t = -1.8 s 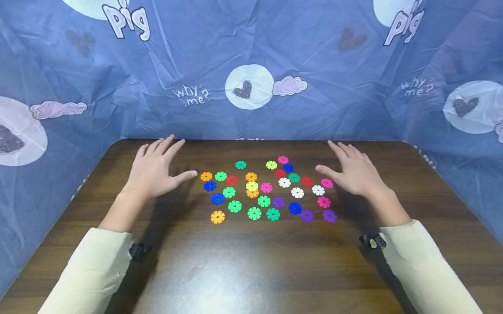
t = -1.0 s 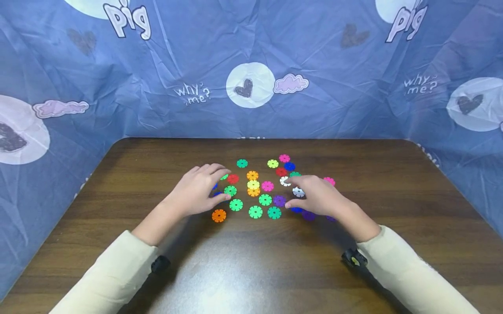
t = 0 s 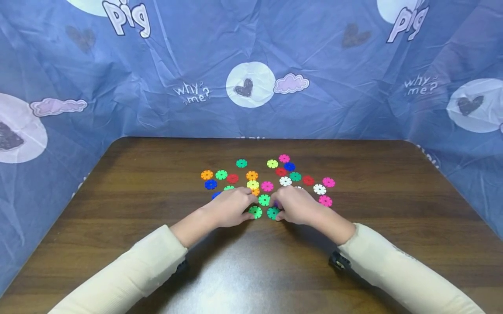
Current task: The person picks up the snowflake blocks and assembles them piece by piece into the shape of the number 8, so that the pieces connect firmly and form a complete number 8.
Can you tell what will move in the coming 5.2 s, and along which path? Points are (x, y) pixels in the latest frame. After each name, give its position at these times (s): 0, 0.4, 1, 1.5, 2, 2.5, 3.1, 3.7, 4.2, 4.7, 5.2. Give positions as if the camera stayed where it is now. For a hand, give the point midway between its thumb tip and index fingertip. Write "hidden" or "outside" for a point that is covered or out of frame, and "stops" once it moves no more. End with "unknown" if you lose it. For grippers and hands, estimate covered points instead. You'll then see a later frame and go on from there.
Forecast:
teal snowflake block: (273, 213) (273, 215) (269, 202) (268, 201) (265, 203) (264, 184) (263, 198) (264, 203) (261, 221) (263, 233) (269, 222)
light green snowflake block: (255, 212) (255, 212) (257, 199) (259, 197) (257, 200) (256, 183) (256, 198) (257, 200) (257, 214) (258, 225) (263, 213)
left hand: (253, 210) (252, 212) (253, 198) (256, 194) (254, 198) (252, 185) (254, 197) (254, 197) (254, 211) (256, 221) (250, 199)
right hand: (270, 213) (271, 213) (267, 197) (265, 194) (260, 196) (267, 179) (263, 192) (262, 197) (259, 214) (257, 225) (265, 215)

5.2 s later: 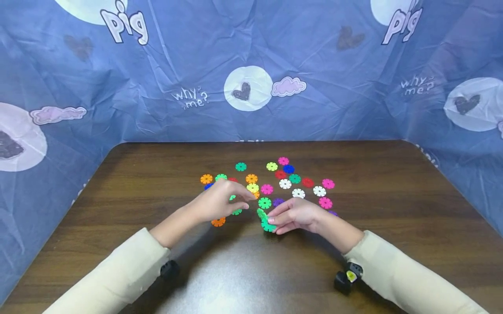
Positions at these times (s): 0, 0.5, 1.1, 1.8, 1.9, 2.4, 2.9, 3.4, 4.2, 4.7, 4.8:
teal snowflake block: (269, 225) (280, 221) (278, 222) (272, 221) (273, 222) (270, 224) (273, 209) (273, 214) (270, 203) (264, 221) (263, 217)
light green snowflake block: (263, 215) (274, 211) (272, 211) (266, 214) (265, 214) (262, 217) (263, 203) (265, 206) (264, 195) (262, 211) (263, 208)
light green snowflake block: (237, 210) (235, 209) (245, 205) (253, 206) (254, 207) (252, 209) (253, 201) (254, 203) (257, 186) (259, 200) (259, 196)
left hand: (249, 202) (237, 207) (243, 199) (253, 200) (254, 201) (250, 203) (250, 196) (251, 199) (251, 184) (254, 196) (254, 193)
right hand: (265, 218) (275, 214) (273, 215) (267, 213) (267, 214) (264, 216) (268, 203) (268, 207) (267, 198) (265, 213) (266, 202)

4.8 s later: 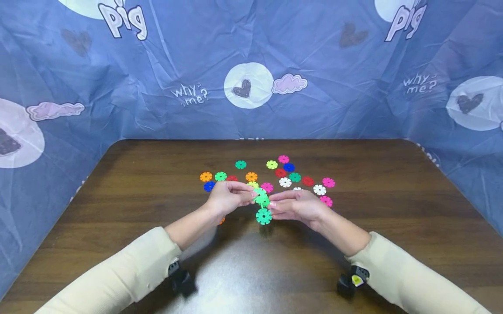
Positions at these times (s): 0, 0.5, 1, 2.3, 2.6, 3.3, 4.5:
teal snowflake block: (263, 216) (269, 226) (273, 230) (265, 230) (266, 229) (266, 228) (268, 225)
light green snowflake block: (263, 207) (268, 215) (272, 219) (263, 219) (264, 219) (262, 220) (274, 217)
light green snowflake block: (259, 195) (267, 204) (271, 208) (261, 208) (260, 208) (259, 209) (279, 208)
orange snowflake block: (222, 221) (222, 221) (222, 221) (240, 201) (250, 203) (251, 203) (278, 197)
left hand: (254, 191) (262, 199) (255, 198) (239, 198) (248, 199) (250, 201) (259, 194)
right hand: (266, 200) (264, 197) (268, 201) (259, 202) (258, 202) (256, 202) (276, 201)

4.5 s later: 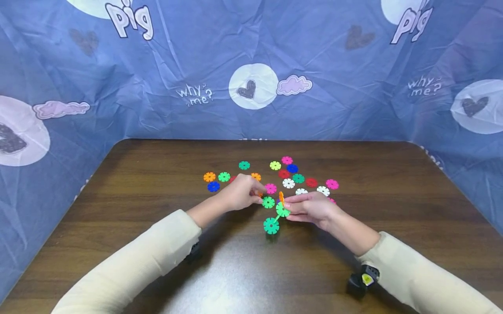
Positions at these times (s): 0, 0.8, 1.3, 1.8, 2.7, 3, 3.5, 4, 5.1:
teal snowflake block: (271, 226) (275, 234) (274, 229) (270, 219) (265, 212) (271, 211) (263, 204) (254, 214) (261, 226)
light green snowflake block: (277, 218) (279, 225) (277, 219) (272, 209) (266, 203) (271, 201) (267, 196) (261, 207) (269, 221)
light green snowflake block: (283, 209) (283, 216) (279, 209) (273, 199) (268, 193) (270, 191) (271, 186) (268, 200) (278, 215)
orange snowflake block: (282, 198) (281, 204) (274, 198) (268, 190) (262, 183) (265, 183) (269, 177) (269, 189) (279, 205)
light green snowflake block: (268, 202) (267, 206) (258, 189) (259, 181) (256, 174) (258, 175) (265, 168) (269, 180) (278, 195)
left hand: (263, 195) (264, 203) (257, 186) (259, 178) (254, 173) (256, 175) (259, 167) (264, 181) (256, 183)
right hand: (280, 201) (280, 208) (275, 202) (270, 192) (263, 186) (266, 184) (269, 181) (267, 195) (276, 190)

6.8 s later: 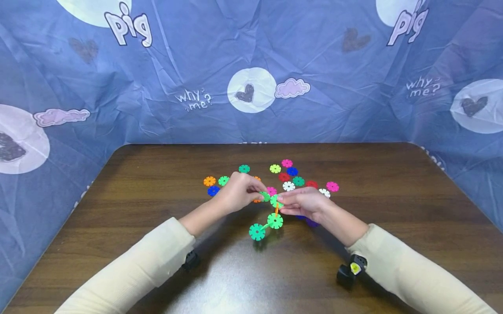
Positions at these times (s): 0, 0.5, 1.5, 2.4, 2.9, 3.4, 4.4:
teal snowflake block: (257, 232) (257, 234) (266, 246) (243, 216) (244, 218) (273, 225) (274, 237)
light green snowflake block: (266, 227) (265, 229) (272, 236) (254, 214) (254, 218) (283, 224) (283, 233)
light green snowflake block: (275, 221) (275, 222) (278, 227) (264, 213) (265, 217) (293, 223) (293, 228)
orange snowflake block: (277, 210) (276, 212) (276, 217) (270, 205) (271, 209) (300, 214) (297, 218)
light green snowflake block: (276, 201) (276, 202) (273, 206) (276, 197) (278, 201) (306, 206) (297, 208)
light green snowflake block: (265, 196) (265, 197) (267, 199) (274, 185) (278, 189) (304, 195) (292, 198)
purple snowflake block: (283, 207) (283, 207) (283, 207) (283, 207) (283, 207) (283, 207) (279, 193)
left hand: (263, 193) (264, 194) (265, 198) (267, 193) (271, 195) (276, 199) (275, 190)
right hand: (274, 197) (273, 197) (269, 200) (275, 193) (277, 196) (301, 201) (292, 202)

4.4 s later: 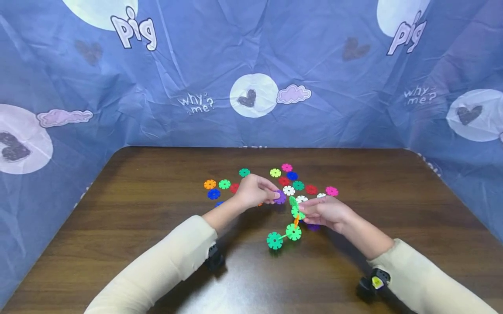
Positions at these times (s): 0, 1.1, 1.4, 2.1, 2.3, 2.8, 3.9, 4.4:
teal snowflake block: (274, 241) (265, 245) (267, 246) (259, 235) (250, 231) (242, 253) (249, 241) (248, 240)
light green snowflake block: (284, 236) (275, 240) (276, 241) (268, 231) (260, 229) (253, 253) (260, 242) (259, 242)
light green snowflake block: (293, 232) (284, 235) (286, 236) (278, 226) (270, 226) (265, 253) (270, 244) (269, 244)
orange snowflake block: (297, 222) (286, 224) (287, 225) (281, 216) (275, 217) (273, 244) (279, 237) (278, 237)
light green snowflake block: (298, 212) (287, 214) (287, 215) (283, 206) (280, 208) (281, 235) (288, 230) (286, 230)
light green snowflake block: (293, 202) (282, 205) (282, 206) (279, 196) (278, 197) (281, 225) (289, 219) (288, 218)
purple snowflake block: (280, 197) (276, 194) (277, 198) (275, 188) (276, 188) (281, 214) (289, 208) (287, 208)
left hand: (276, 193) (272, 191) (273, 194) (270, 186) (270, 187) (274, 209) (253, 200) (252, 204)
right hand: (292, 206) (282, 209) (281, 209) (279, 200) (279, 203) (281, 206) (287, 205) (285, 205)

